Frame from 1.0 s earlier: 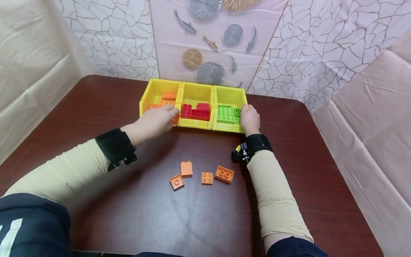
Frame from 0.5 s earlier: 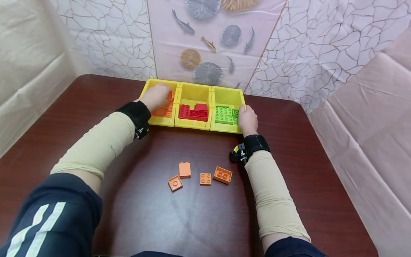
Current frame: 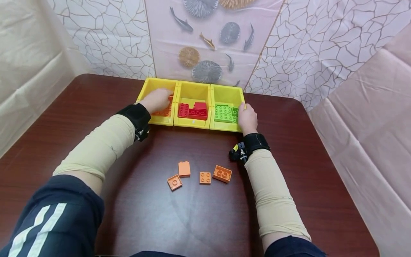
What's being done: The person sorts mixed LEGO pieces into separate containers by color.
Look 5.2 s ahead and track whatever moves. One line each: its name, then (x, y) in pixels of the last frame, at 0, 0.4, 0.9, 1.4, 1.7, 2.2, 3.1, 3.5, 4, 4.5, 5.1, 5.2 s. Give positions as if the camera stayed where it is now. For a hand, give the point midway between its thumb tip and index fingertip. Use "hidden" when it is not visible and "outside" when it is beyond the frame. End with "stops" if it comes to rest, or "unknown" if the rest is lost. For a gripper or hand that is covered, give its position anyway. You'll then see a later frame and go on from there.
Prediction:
tall orange LEGO brick: (184, 168) (184, 168) (184, 169) (178, 146) (160, 106) (162, 96) stops
orange 2x3 LEGO brick: (222, 173) (222, 173) (222, 173) (222, 173) (222, 173) (222, 173) (222, 173) (224, 174) (210, 151) (154, 100) stops
left hand: (175, 98) (170, 107) (190, 163) (184, 147) (169, 106) (168, 96) (195, 122) (229, 170) (214, 151) (161, 99) stops

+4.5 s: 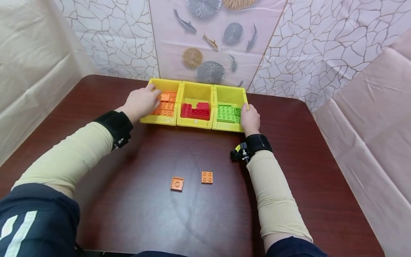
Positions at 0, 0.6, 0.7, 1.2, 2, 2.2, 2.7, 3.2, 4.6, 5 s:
square orange LEGO plate: (177, 184) (177, 184) (177, 184) (177, 184) (161, 122) (160, 119) (157, 112) (153, 104) hidden hidden
orange four-stud LEGO plate: (207, 177) (207, 177) (207, 177) (207, 177) (207, 177) (207, 177) (207, 177) (207, 177) (164, 113) (156, 101)
left hand: (164, 99) (162, 100) (165, 100) (188, 154) (169, 124) (159, 114) (159, 109) (193, 146) (170, 113) (161, 100)

